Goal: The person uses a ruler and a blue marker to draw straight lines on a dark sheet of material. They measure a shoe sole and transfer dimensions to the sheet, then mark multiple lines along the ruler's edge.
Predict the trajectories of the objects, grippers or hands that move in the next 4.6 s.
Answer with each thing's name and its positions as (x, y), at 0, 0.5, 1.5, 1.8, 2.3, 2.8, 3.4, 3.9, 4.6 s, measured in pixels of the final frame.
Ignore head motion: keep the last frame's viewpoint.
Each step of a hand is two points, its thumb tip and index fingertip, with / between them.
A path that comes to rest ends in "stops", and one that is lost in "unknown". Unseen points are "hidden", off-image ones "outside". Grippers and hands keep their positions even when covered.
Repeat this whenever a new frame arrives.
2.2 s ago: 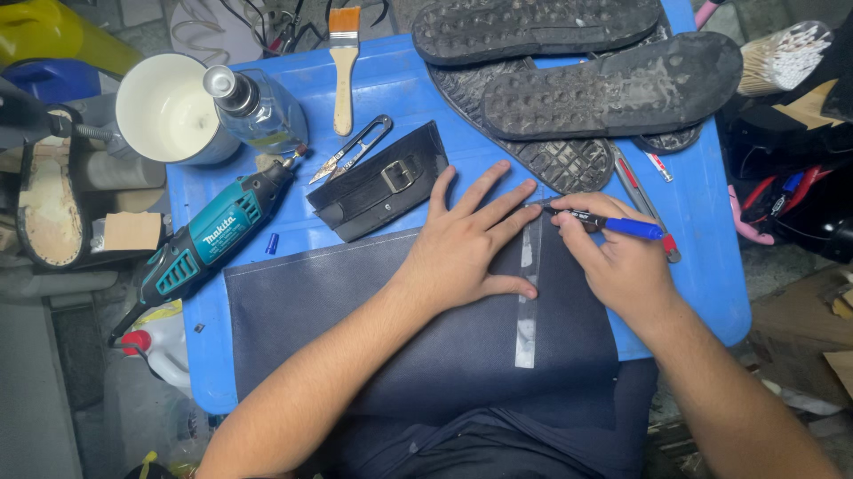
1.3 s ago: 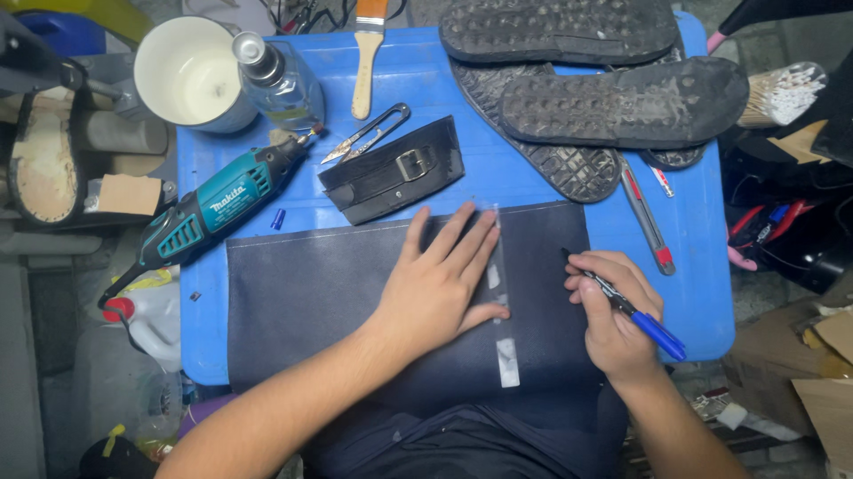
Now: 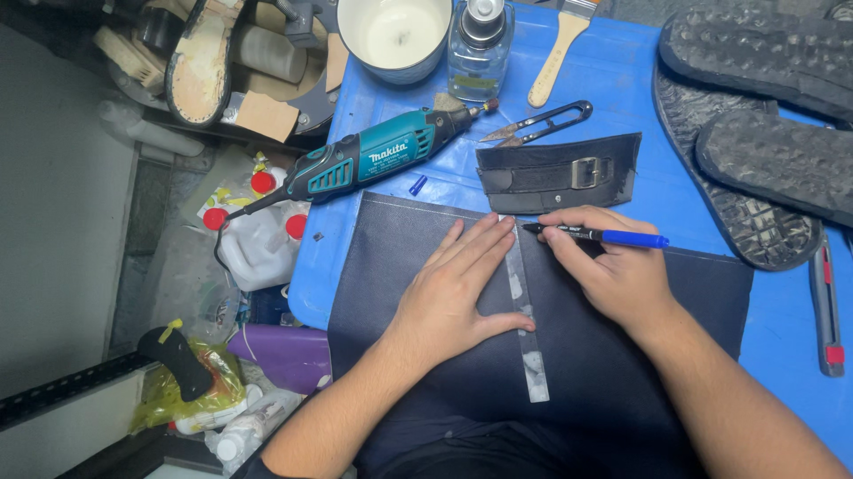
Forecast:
blue marker: (594, 236) (590, 237) (591, 240) (588, 241) (588, 241) (588, 293) (594, 272) (581, 252) (762, 334)
clear plastic ruler: (522, 307) (533, 306) (535, 310) (532, 310) (528, 315) (523, 320) (526, 322) (519, 322) (476, 341)
right hand: (550, 234)/(546, 218) (549, 236)/(543, 220) (549, 239)/(542, 222) (547, 239)/(541, 224) (546, 238)/(540, 223) (547, 291)/(541, 273) (553, 275)/(545, 264) (542, 249)/(539, 236) (720, 291)/(721, 269)

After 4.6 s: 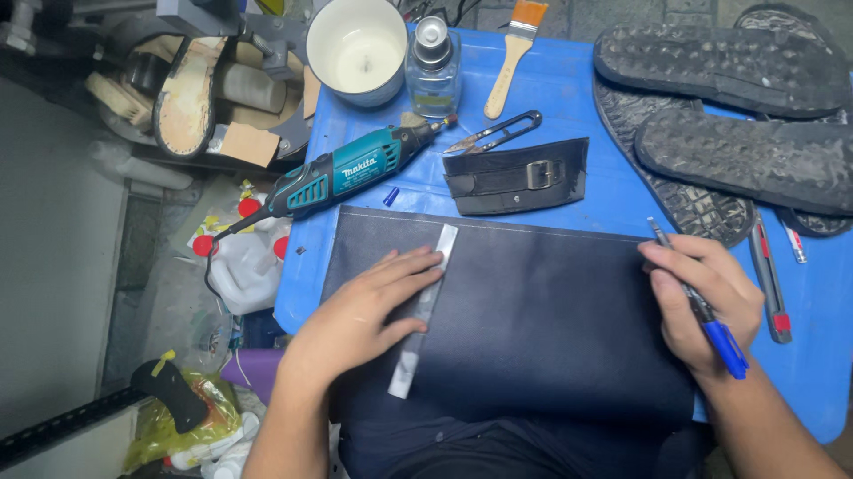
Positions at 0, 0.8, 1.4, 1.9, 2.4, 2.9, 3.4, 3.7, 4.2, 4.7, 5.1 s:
blue marker: (696, 301) (818, 297) (801, 283) (801, 284) (762, 294) (769, 299) (802, 297) (803, 297) (828, 306) (839, 310) (808, 302)
clear plastic ruler: (424, 310) (422, 271) (407, 277) (393, 282) stops
black leather strap with buckle: (517, 177) (517, 177) (519, 177) (549, 233) (588, 265) (582, 263) (536, 201) (522, 169) (525, 164) (526, 164) (534, 174)
left hand: (425, 330)/(443, 269) (404, 290)/(414, 257) (535, 204)/(523, 139) (575, 226)/(585, 203) (593, 260)/(599, 228) (581, 250)/(572, 223) (533, 185)/(516, 163) (509, 166)/(488, 150) (515, 177)/(521, 164) (547, 205)/(541, 160) (550, 208)/(549, 152)
right hand: (658, 266)/(655, 245) (784, 260)/(787, 243) (751, 251)/(762, 244) (742, 255)/(768, 238) (678, 260)/(738, 252) (701, 252)/(743, 268) (751, 250)/(781, 263) (753, 253)/(782, 264) (778, 255)/(810, 271) (793, 263)/(828, 274) (748, 263)/(781, 267)

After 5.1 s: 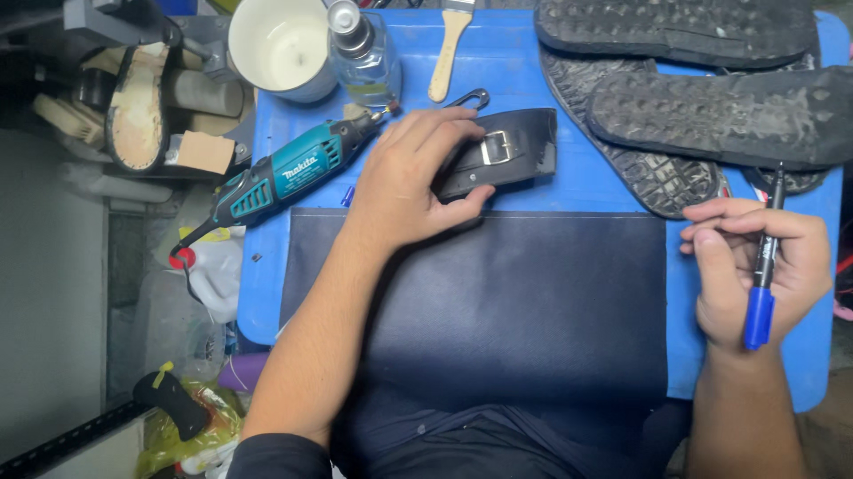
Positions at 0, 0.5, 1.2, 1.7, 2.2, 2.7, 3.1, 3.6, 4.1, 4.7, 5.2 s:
blue marker: (766, 261) (652, 270) (385, 281) (628, 293) (598, 294) (600, 293) (640, 291) (689, 297) (690, 294) stops
clear plastic ruler: (321, 287) (321, 287) (286, 326) (497, 280) (495, 270) (495, 270) (502, 265) (517, 266) stops
black leather strap with buckle: (482, 153) (244, 150) (171, 143) (153, 128) (205, 148) stops
left hand: (486, 190)/(474, 131) (218, 205)/(164, 181) (136, 193)/(89, 184) (96, 138)/(64, 123) (435, 284)/(442, 253) (447, 280)/(460, 266) (452, 279)/(472, 270) (454, 275)/(473, 273) stops
right hand: (704, 225)/(737, 226) (596, 246)/(610, 233) (370, 292)/(361, 279) (583, 277)/(593, 275) (556, 288)/(570, 283) (553, 285)/(566, 280) (589, 278)/(601, 275) (633, 284)/(653, 276) (629, 279)/(651, 273) stops

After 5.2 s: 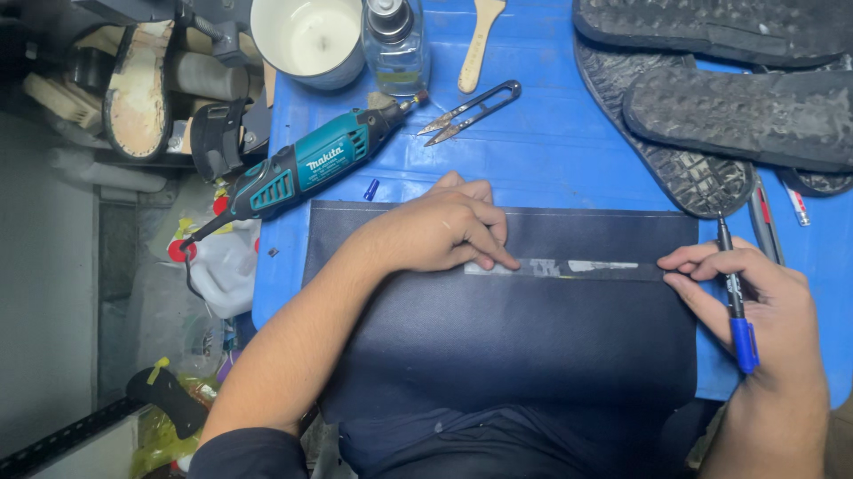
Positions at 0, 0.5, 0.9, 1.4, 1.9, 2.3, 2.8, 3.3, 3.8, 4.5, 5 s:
blue marker: (734, 295) (734, 293) (746, 291) (536, 292) (533, 295) (583, 298) (670, 305) (681, 306) (756, 309) (732, 315) (757, 312)
clear plastic ruler: (566, 269) (567, 268) (565, 268) (564, 272) (572, 272) (560, 272) (571, 269) (578, 270) stops
left hand: (493, 274)/(513, 273) (494, 275)/(514, 272) (495, 275)/(529, 267) (488, 278)/(524, 264) (491, 280)/(523, 262) (491, 279)/(525, 263) (503, 268)/(536, 276) (523, 272)/(575, 267) (532, 277)/(580, 256) (536, 304)/(536, 297) (539, 297)/(539, 287)
right hand: (672, 282)/(694, 273) (672, 284)/(694, 273) (692, 282)/(695, 261) (506, 291)/(502, 276) (500, 294)/(498, 277) (548, 295)/(548, 280) (630, 295)/(631, 286) (643, 295)/(639, 286) (704, 294)/(714, 275) (679, 305)/(683, 294) (701, 296)/(701, 291)

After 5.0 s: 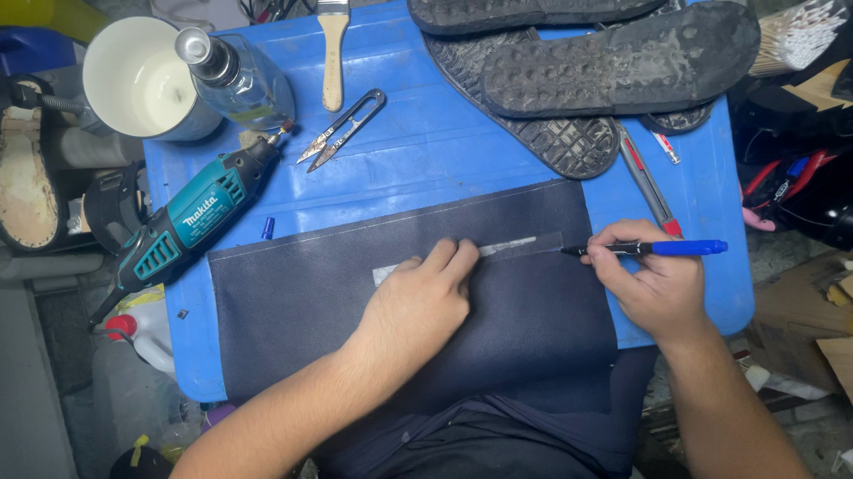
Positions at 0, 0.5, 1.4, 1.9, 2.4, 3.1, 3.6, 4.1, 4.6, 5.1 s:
blue marker: (642, 249) (636, 247) (658, 253) (648, 250) (645, 244) (643, 244) (623, 253) (614, 256) (554, 284) (731, 259)
clear plastic ruler: (480, 253) (480, 252) (314, 229) (308, 258) (336, 303) (311, 302) (314, 254) (373, 254) (513, 242) (700, 195)
black rubber shoe sole: (620, 67) (620, 67) (620, 67) (620, 67) (620, 67) (620, 67) (620, 67) (620, 67) (620, 67) (585, 73)
left hand: (445, 290)/(443, 279) (447, 294)/(446, 279) (301, 276)/(298, 234) (314, 303)/(312, 281) (345, 317)/(346, 284) (336, 320)/(308, 270) (300, 306)/(313, 257) (369, 276)/(402, 227) (502, 261)/(491, 248) (594, 108)/(595, 11)
right hand: (592, 247)/(592, 242) (591, 248)/(588, 243) (616, 230)/(605, 214) (603, 224)/(596, 215) (594, 228)/(596, 217) (600, 222)/(590, 218) (575, 233)/(573, 217) (565, 239)/(565, 227) (521, 268)/(531, 252) (696, 210)/(723, 215)

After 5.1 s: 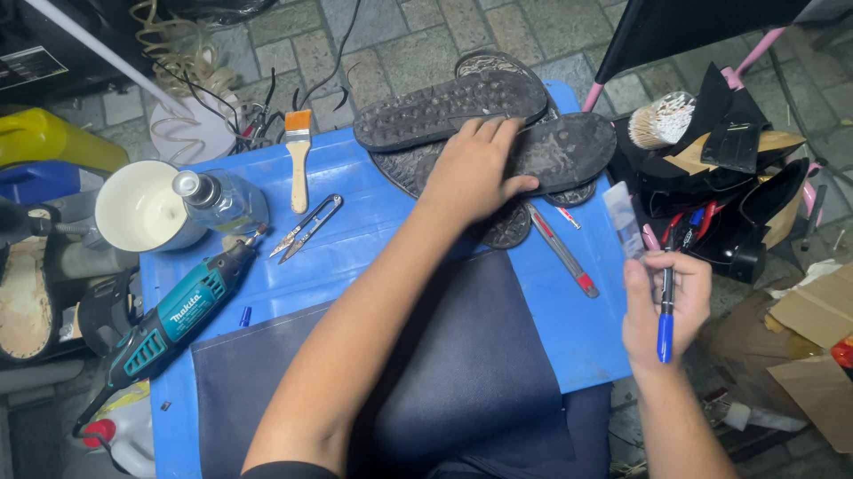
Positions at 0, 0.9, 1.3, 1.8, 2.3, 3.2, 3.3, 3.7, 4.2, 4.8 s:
blue marker: (666, 298) (638, 216) (525, 216) (524, 223) (547, 215) (521, 226) (516, 227) (509, 231) stops
clear plastic ruler: (632, 246) (607, 173) (501, 195) (510, 201) (531, 191) (516, 204) (513, 207) (507, 209) stops
black rubber shoe sole: (525, 158) (418, 233) (350, 248) (342, 229) (360, 233) stops
left hand: (534, 184)/(521, 117) (425, 217)/(395, 177) (363, 241)/(340, 194) (377, 255)/(314, 187) (387, 262)/(374, 256) (392, 263)/(361, 250) (392, 263)/(362, 252) (395, 264)/(363, 254) (394, 265)/(359, 259) (396, 266)/(361, 261)
right hand: (630, 259)/(653, 262) (607, 177)/(598, 183) (490, 199)/(486, 190) (489, 209)/(486, 199) (507, 204)/(510, 189) (479, 221)/(492, 198) (475, 226)/(486, 199) (466, 231)/(481, 202) stops

